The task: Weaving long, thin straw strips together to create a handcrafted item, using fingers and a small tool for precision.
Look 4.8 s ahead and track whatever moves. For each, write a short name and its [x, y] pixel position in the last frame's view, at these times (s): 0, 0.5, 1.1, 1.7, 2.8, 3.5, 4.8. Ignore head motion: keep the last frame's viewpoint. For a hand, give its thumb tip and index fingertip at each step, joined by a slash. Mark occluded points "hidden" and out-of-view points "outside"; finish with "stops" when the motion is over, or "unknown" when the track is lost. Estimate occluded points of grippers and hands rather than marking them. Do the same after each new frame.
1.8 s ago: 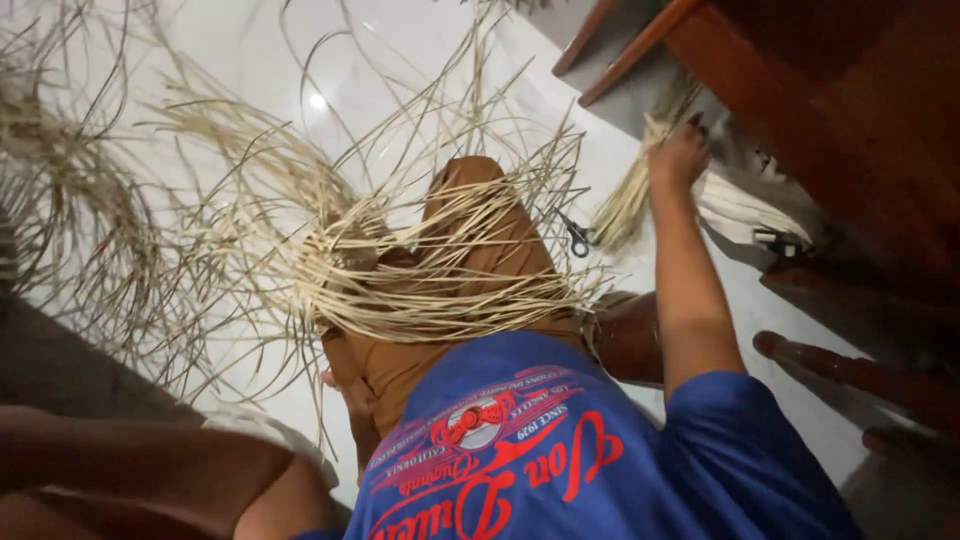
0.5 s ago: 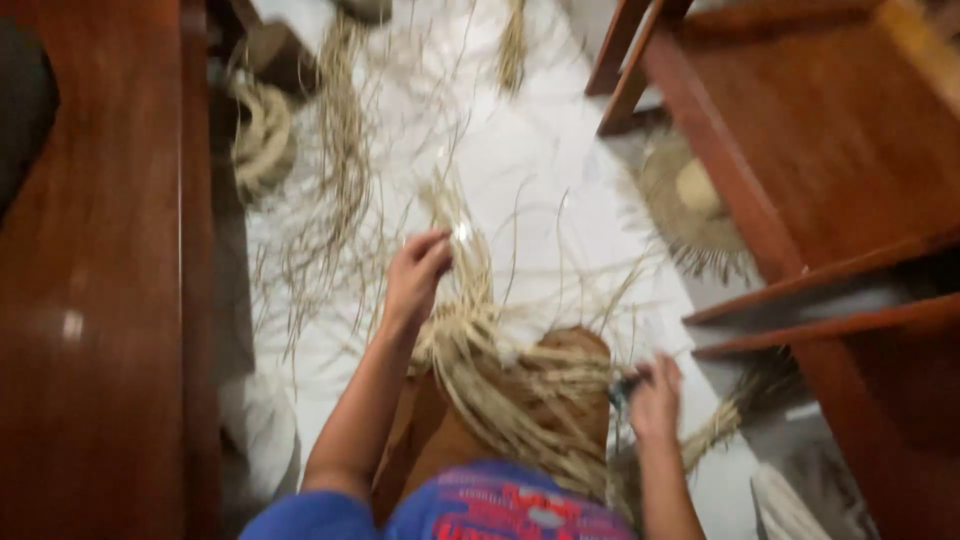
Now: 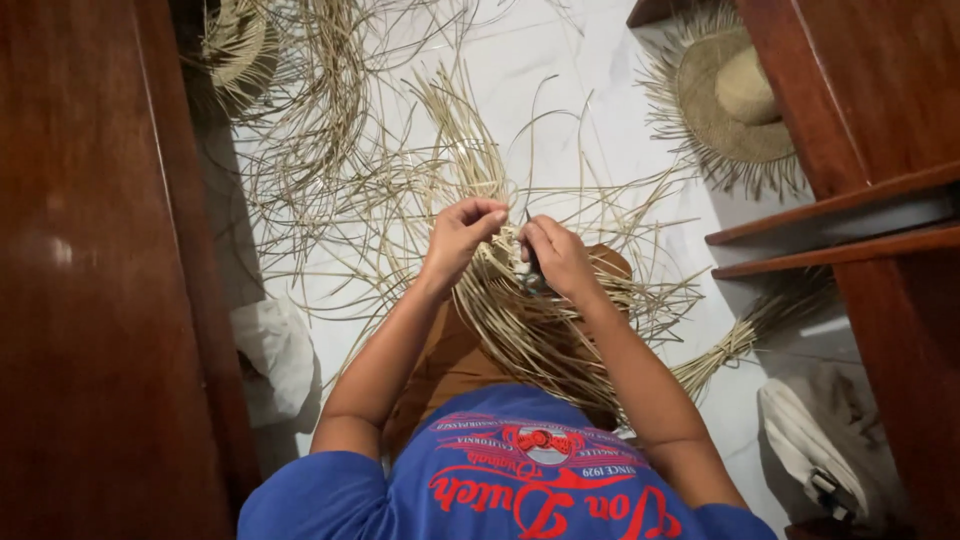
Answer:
small black and teal scissors: [530, 267] [531, 279] [591, 263] hidden [620, 279] [535, 294] hidden
single thin straw strip: [513, 214] [510, 229] [541, 214] [523, 197] [528, 224] [518, 243] [531, 217]
left hand: [506, 217]/[501, 209] [515, 235]/[512, 226] [499, 223]/[500, 216] [410, 205]/[410, 198] [450, 219]/[448, 215] [515, 254]/[512, 248] [414, 190]/[416, 189]
right hand: [525, 227]/[517, 241] [516, 220]/[512, 255] [603, 194]/[582, 228] [634, 254]/[633, 247] [634, 220]/[616, 253] [530, 241]/[516, 280] [658, 255]/[640, 268]

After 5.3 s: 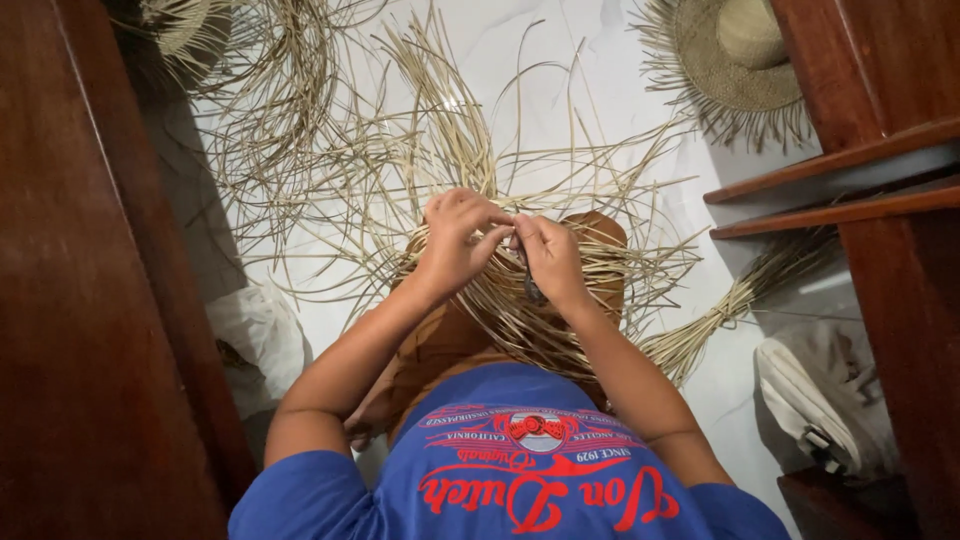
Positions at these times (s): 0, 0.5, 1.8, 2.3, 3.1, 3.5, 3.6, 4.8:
small black and teal scissors: [530, 279] [545, 276] [525, 281] [533, 279] [549, 289] [517, 279] [514, 277] [592, 292]
left hand: [511, 229]/[507, 223] [506, 223]/[500, 219] [509, 236]/[506, 229] [501, 240]/[500, 233] [460, 193]/[458, 200] [502, 228]/[499, 218] [502, 230]/[498, 216] [429, 192]/[431, 193]
right hand: [515, 217]/[509, 247] [542, 210]/[530, 240] [511, 224]/[503, 257] [525, 218]/[513, 249] [542, 222]/[532, 265] [509, 218]/[497, 250] [508, 218]/[494, 249] [586, 235]/[581, 254]

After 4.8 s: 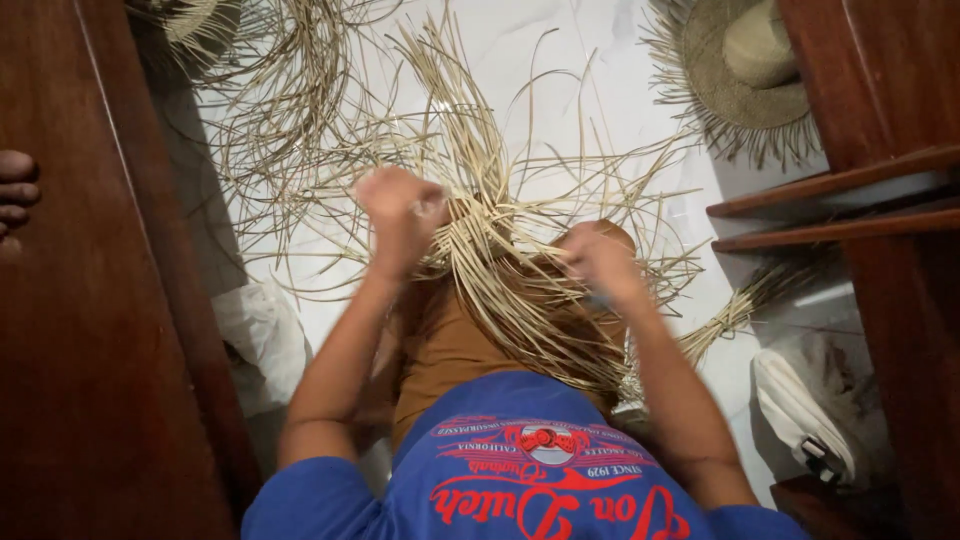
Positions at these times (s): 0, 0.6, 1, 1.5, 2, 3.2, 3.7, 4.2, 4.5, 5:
small black and teal scissors: [595, 297] [597, 265] [751, 251] [702, 260] [653, 268] [566, 274] [609, 265] [551, 296] [582, 275] [714, 267]
single thin straw strip: [507, 219] [525, 225] [571, 205] [503, 239] [538, 217] [540, 233] [545, 238] [530, 241] [550, 242] [568, 198]
left hand: [436, 190]/[438, 192] [466, 223]/[471, 227] [385, 194]/[380, 193] [504, 252]/[500, 243] [432, 231]/[430, 223] [532, 245]/[530, 232] [515, 244]/[513, 237] [528, 254]/[528, 247] [528, 248]/[528, 243] [420, 183]/[417, 179]
right hand: [592, 240]/[587, 258] [593, 204]/[590, 230] [800, 218]/[769, 228] [508, 238]/[495, 260] [655, 201]/[652, 233] [550, 230]/[546, 225] [599, 213]/[594, 229] [535, 237]/[529, 257] [582, 215]/[570, 248] [740, 210]/[718, 234]

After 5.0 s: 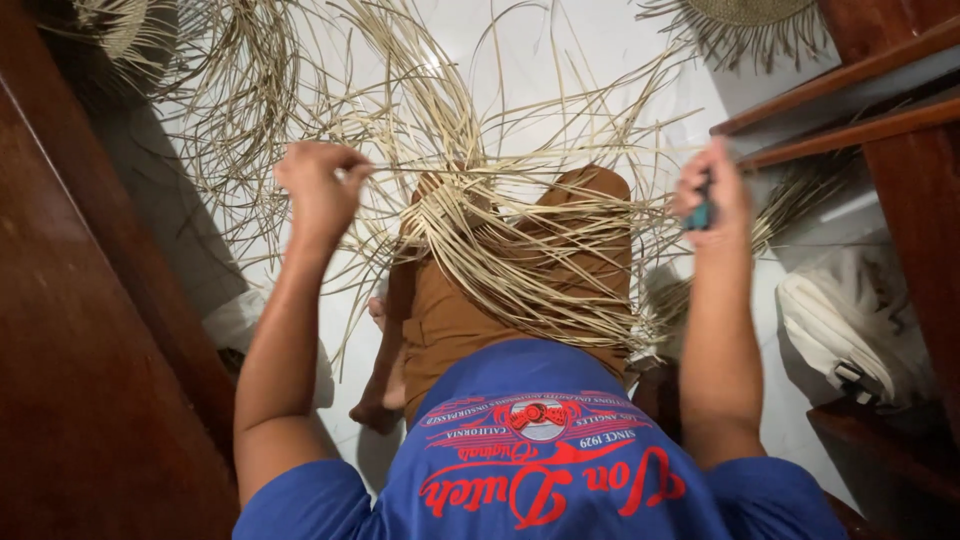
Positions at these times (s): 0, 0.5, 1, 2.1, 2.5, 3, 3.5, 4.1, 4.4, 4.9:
small black and teal scissors: [702, 204] [531, 261] [599, 242] [586, 258] [570, 258] [552, 257] [649, 219] [518, 277] [512, 287] [555, 258]
single thin straw strip: [533, 158] [515, 211] [534, 207] [531, 212] [537, 204] [523, 211] [539, 191] [467, 216] [496, 230] [519, 216]
left hand: [376, 170]/[371, 167] [503, 208]/[499, 210] [492, 211]/[492, 220] [498, 226]/[499, 219] [478, 208]/[475, 203] [516, 219]/[516, 224] [431, 199]/[441, 200] [410, 220]/[399, 192] [494, 239]/[491, 232] [486, 235]/[483, 226]
right hand: [723, 137]/[702, 167] [527, 205]/[505, 242] [590, 173]/[588, 207] [571, 181]/[563, 220] [628, 181]/[605, 202] [534, 205]/[528, 243] [648, 160]/[635, 192] [511, 217]/[506, 243] [498, 227]/[492, 258] [555, 197]/[542, 233]

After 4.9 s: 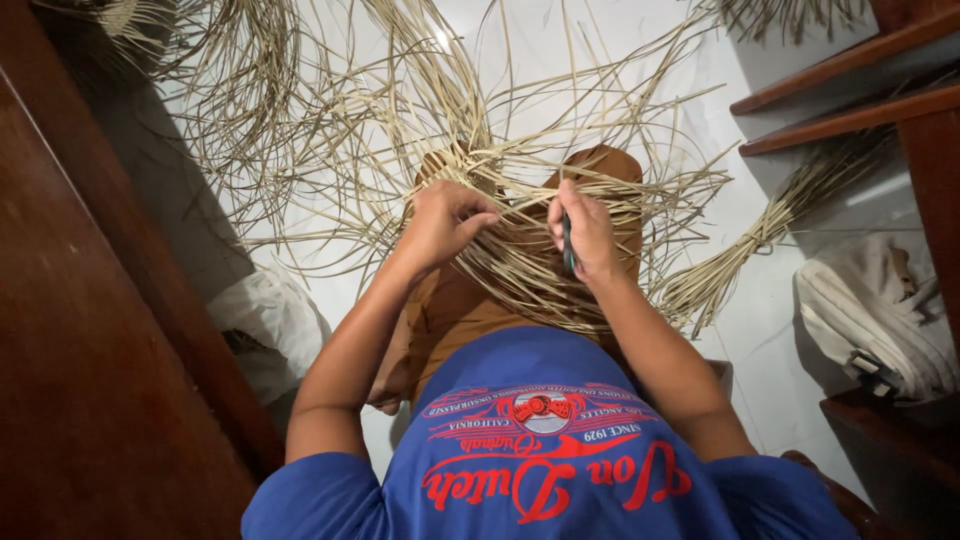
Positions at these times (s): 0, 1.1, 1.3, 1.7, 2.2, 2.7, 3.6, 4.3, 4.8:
small black and teal scissors: [567, 245] [545, 261] [581, 246] [811, 185] [536, 263] [536, 266] [523, 257] [742, 165] [647, 184]
single thin straw strip: [530, 201] [525, 199] [523, 187] [604, 143] [508, 200] [511, 200] [497, 196] [546, 141] [504, 177]
left hand: [496, 222]/[492, 212] [510, 213]/[504, 209] [460, 190]/[457, 186] [324, 151]/[324, 149] [504, 209]/[513, 207] [506, 212]/[503, 203] [466, 184]/[460, 180] [359, 173]/[365, 172] [492, 187]/[490, 182]
right hand: [566, 181]/[553, 219] [543, 193]/[528, 227] [589, 171]/[567, 218] [882, 138]/[860, 105] [516, 194]/[512, 239] [518, 193]/[510, 228] [508, 189]/[499, 243] [775, 95]/[764, 130] [514, 183]/[511, 195]

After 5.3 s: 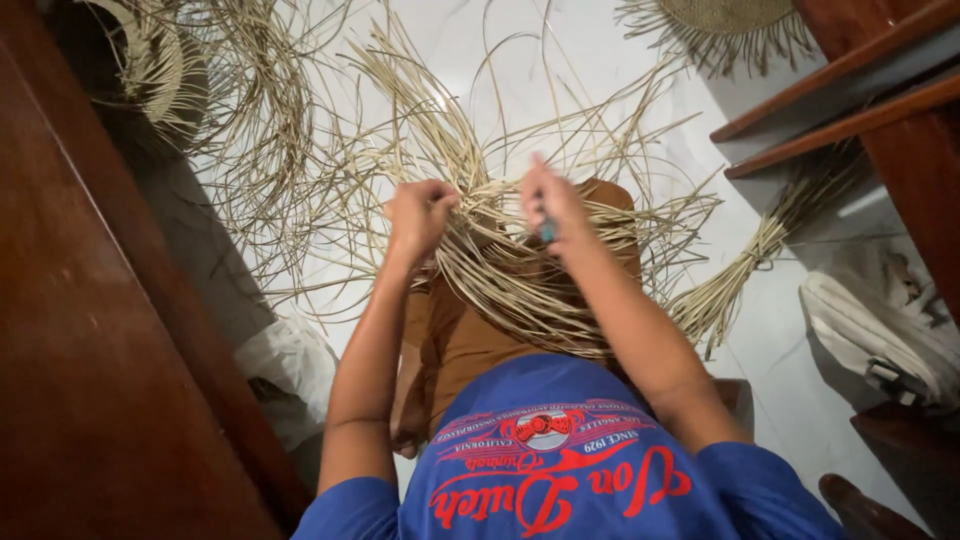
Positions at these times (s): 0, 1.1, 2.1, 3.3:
small black and teal scissors: [546, 224] [572, 228] [548, 253] hidden
single thin straw strip: [495, 186] [511, 196] [502, 224] [483, 191]
left hand: [457, 204]/[456, 202] [462, 209]/[474, 206] [485, 232]/[486, 229] [435, 202]/[440, 204]
right hand: [536, 149]/[536, 191] [554, 176]/[558, 196] [525, 194]/[528, 233] [538, 204]/[527, 188]

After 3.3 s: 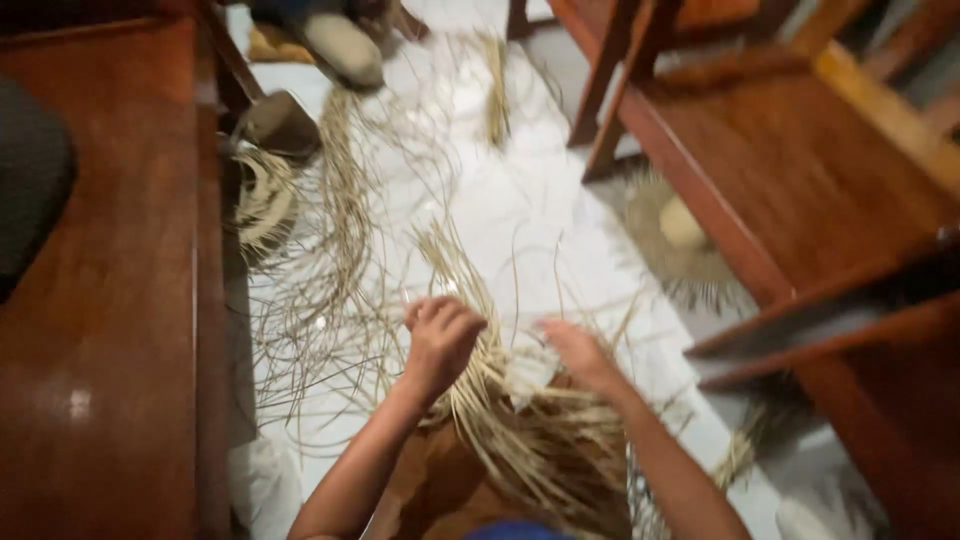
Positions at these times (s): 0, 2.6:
single thin straw strip: [513, 322] [845, 376]
left hand: [479, 320]/[483, 322] [317, 360]/[321, 360]

